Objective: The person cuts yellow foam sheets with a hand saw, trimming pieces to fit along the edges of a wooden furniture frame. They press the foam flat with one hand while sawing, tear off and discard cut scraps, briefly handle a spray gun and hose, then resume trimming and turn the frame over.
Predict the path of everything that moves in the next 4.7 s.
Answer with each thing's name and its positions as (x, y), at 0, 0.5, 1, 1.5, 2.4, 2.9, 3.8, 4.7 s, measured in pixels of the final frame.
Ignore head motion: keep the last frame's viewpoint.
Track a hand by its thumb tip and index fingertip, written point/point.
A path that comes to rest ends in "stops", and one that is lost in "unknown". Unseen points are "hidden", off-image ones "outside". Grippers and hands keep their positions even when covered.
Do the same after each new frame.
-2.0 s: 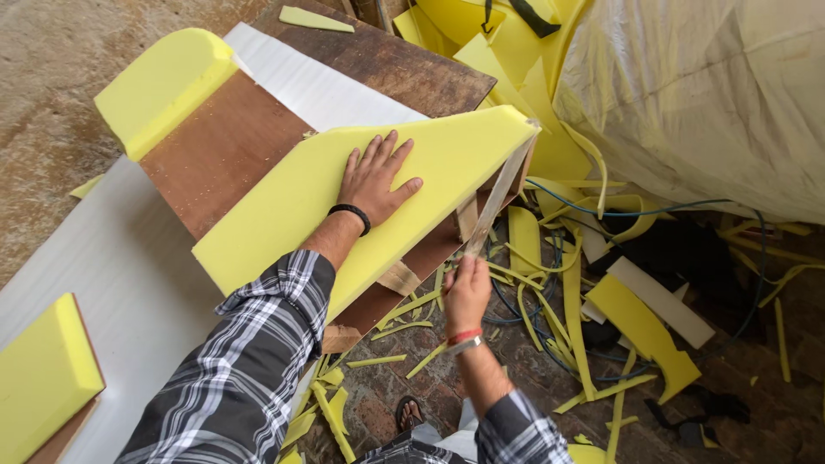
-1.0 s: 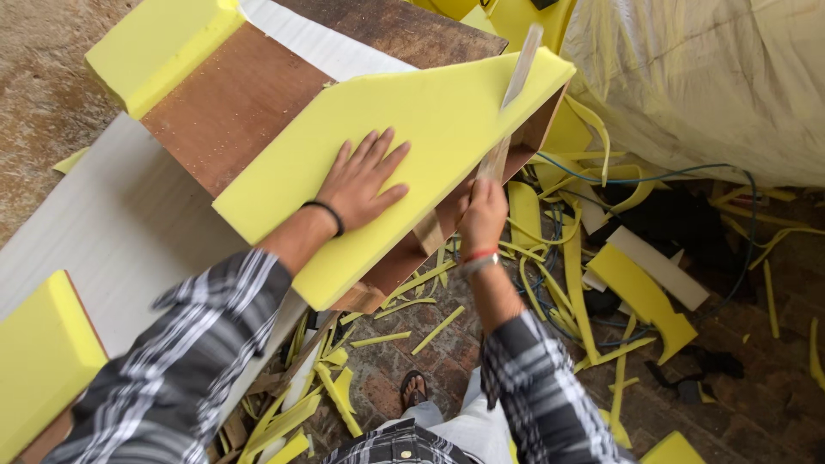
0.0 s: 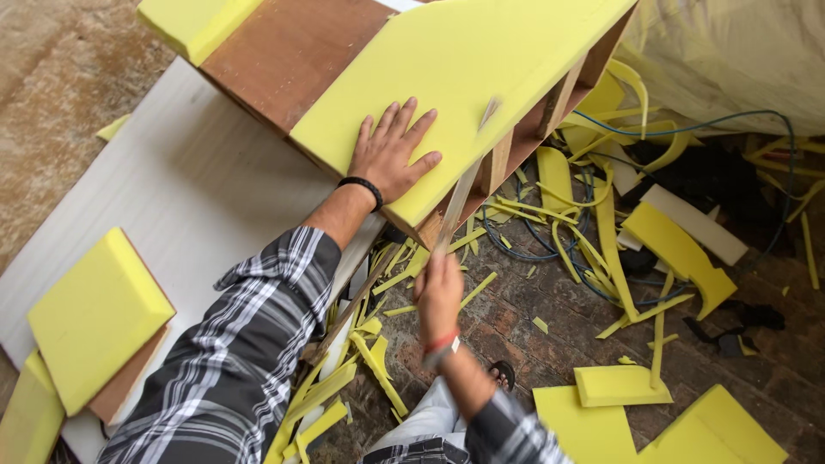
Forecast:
wooden furniture frame with yellow foam padding: (374, 71) (374, 71) (374, 71) (374, 71) (352, 86) (385, 105) (454, 5) (454, 5)
metal hand saw blade: (464, 187) (432, 229) (442, 208) (549, 220) (392, 100) (485, 37) (594, 69) (570, 49)
left hand: (436, 159)/(429, 112) (448, 140)/(442, 102) (458, 116)/(465, 91) (382, 161)/(408, 145) (346, 118)/(352, 126) (426, 198)/(408, 174) (522, 170)/(509, 159) (525, 53)/(522, 1)
right hand: (445, 238)/(435, 254) (413, 276)/(403, 290) (419, 279)/(408, 291) (469, 275)/(455, 280) (453, 156)/(453, 153) (557, 89)/(557, 84) (560, 118)/(542, 123) (529, 104)/(513, 115)

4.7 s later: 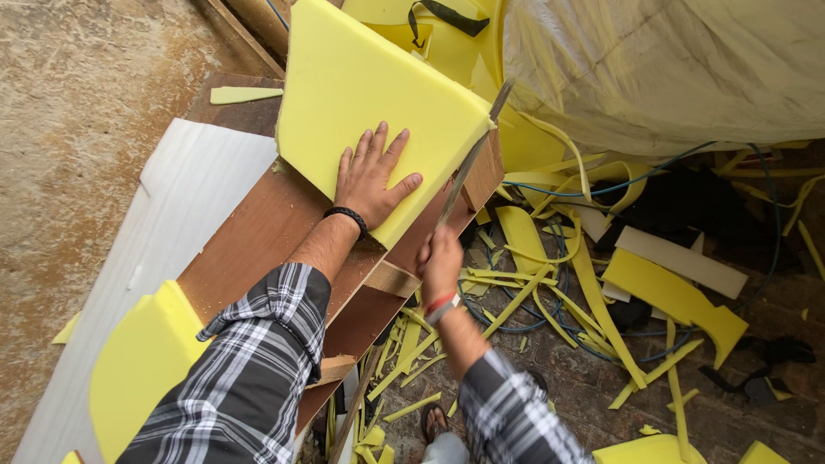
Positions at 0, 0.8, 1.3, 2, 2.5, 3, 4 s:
metal hand saw blade: (472, 157) (443, 204) (427, 225) (407, 261) (508, 126) (514, 120) (475, 141)
left hand: (422, 181)/(406, 131) (432, 167)/(417, 121) (435, 148)/(426, 112) (408, 117)/(418, 95) (442, 165)/(431, 123) (431, 166)/(419, 124) (434, 158)/(423, 119)
right hand: (447, 218)/(434, 232) (426, 252)/(413, 263) (409, 280)/(397, 296) (404, 314)/(395, 328) (490, 204)/(476, 215) (499, 183)/(483, 192) (455, 215)/(444, 229)

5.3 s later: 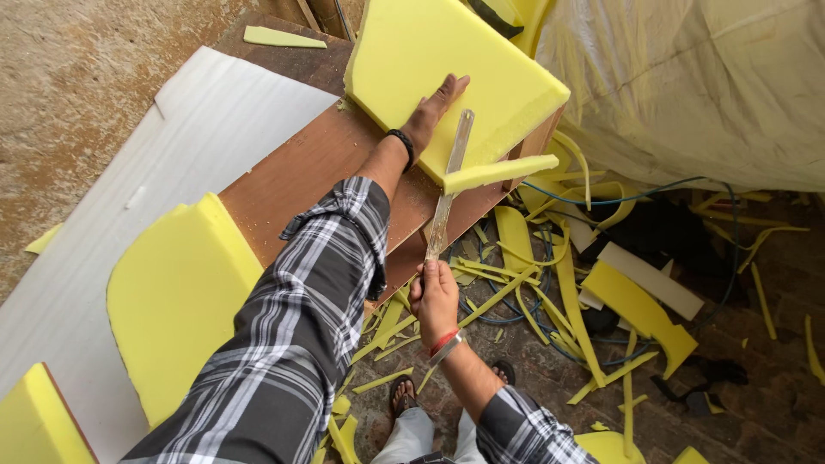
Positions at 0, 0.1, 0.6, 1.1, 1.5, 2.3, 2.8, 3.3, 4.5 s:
wooden furniture frame with yellow foam padding: (342, 168) (342, 168) (364, 197) (356, 197) (353, 189) stops
metal hand saw blade: (449, 187) (444, 205) (475, 143) (406, 105) (402, 119) (452, 164) (486, 198) (505, 239) (361, 249)
thin yellow foam strip: hidden hidden hidden hidden hidden (406, 150) (406, 150) (424, 181) hidden
left hand: (451, 80)/(464, 75) (436, 79)/(457, 81) (357, 154)/(340, 140) (366, 152)/(334, 137) (356, 159)/(328, 147) (349, 154)/(321, 143) (349, 147)/(320, 134) (389, 164)/(376, 131) (295, 396)/(281, 388)
right hand: (436, 277)/(424, 289) (443, 288)/(432, 300) (496, 229)/(487, 232) (438, 132)/(438, 115) (428, 132)/(420, 121) (484, 180)/(471, 164) (507, 214)/(493, 189) (549, 267)/(532, 239) (432, 292)/(434, 290)

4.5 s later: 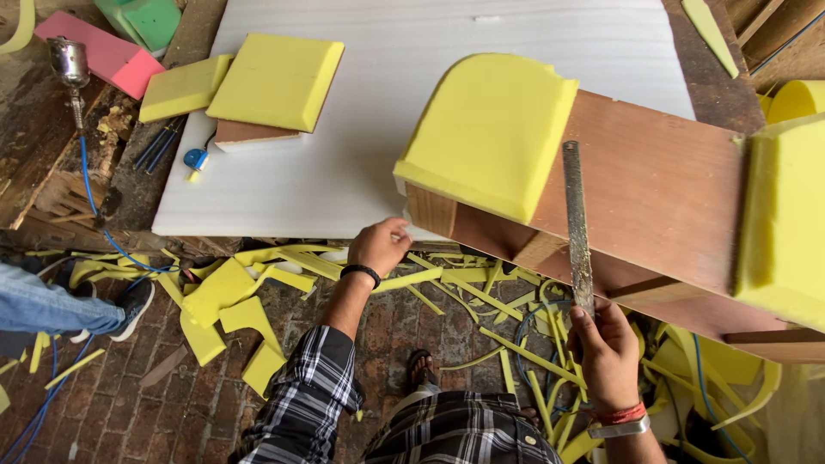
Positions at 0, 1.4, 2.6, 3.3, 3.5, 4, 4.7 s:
wooden furniture frame with yellow foam padding: (651, 206) (628, 199) (528, 169) (555, 160) (542, 155) (445, 109) (412, 130)
metal hand saw blade: (577, 229) (681, 214) (669, 267) (788, 151) (773, 189) (430, 182) (310, 123)
left hand: (410, 239)/(406, 224) (517, 274)/(511, 211) (471, 127)/(469, 100) (536, 306)/(569, 279) (494, 291)/(523, 275) (333, 241)/(321, 211) (326, 268)/(323, 251)
right hand: (578, 312)/(578, 312) (652, 288)/(654, 285) (608, 325)/(617, 339) (746, 199)/(761, 196) (707, 232)/(723, 232) (436, 220)/(439, 226) (371, 175)/(376, 169)

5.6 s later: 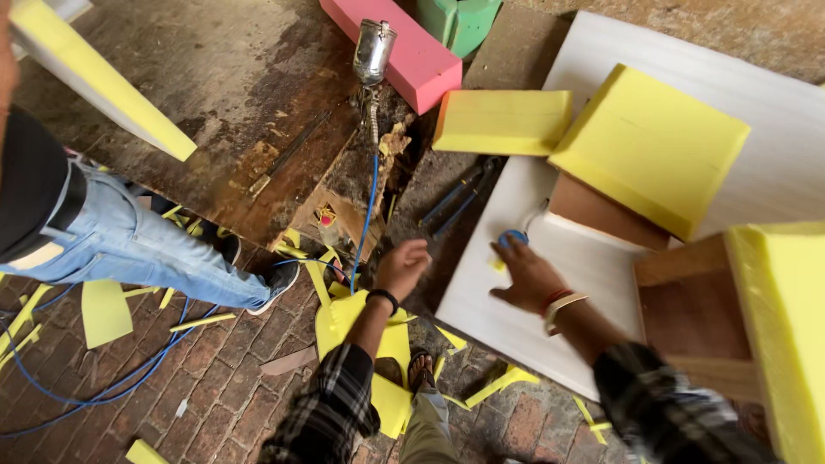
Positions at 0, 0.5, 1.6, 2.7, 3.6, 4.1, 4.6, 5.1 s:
metal spray gun: (373, 71) (373, 73) outside outside outside outside outside outside
blue air hose: (365, 232) (365, 232) (365, 232) outside outside outside outside outside
left hand: (428, 257)/(425, 243) (395, 150)/(370, 153) (567, 458)/(558, 423) outside outside outside outside outside
right hand: (496, 302)/(499, 243) (455, 338)/(476, 273) (588, 421)/(659, 383) outside outside outside outside outside

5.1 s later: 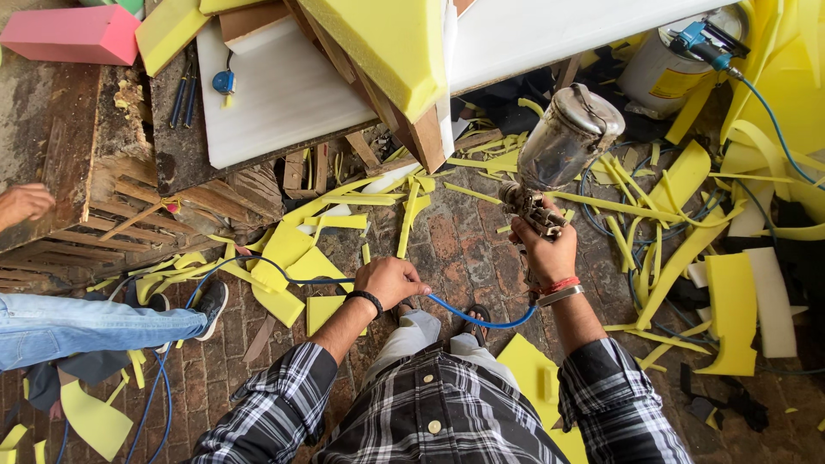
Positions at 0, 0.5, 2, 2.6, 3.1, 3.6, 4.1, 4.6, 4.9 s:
metal spray gun: (561, 157) (562, 160) (576, 149) (279, 98) (130, 94) (130, 72) (50, 45) hidden hidden
blue air hose: (441, 304) (439, 305) (444, 296) (371, 277) (254, 245) (267, 266) (124, 178) (124, 178) hidden
left hand: (429, 292)/(413, 288) (427, 295)/(413, 289) (428, 286)/(414, 279) (356, 259)/(349, 240) (195, 164)/(192, 163) (182, 123)/(181, 123) (175, 108)/(183, 102) outside (186, 243)/(213, 263)
right hand: (514, 219)/(526, 197) (513, 229)/(519, 207) (520, 212)/(525, 195) (311, 174)/(317, 140) (196, 177)/(199, 162) (232, 145)/(242, 151) (266, 158)/(272, 155) (371, 210)/(372, 203) (468, 258)/(469, 249)

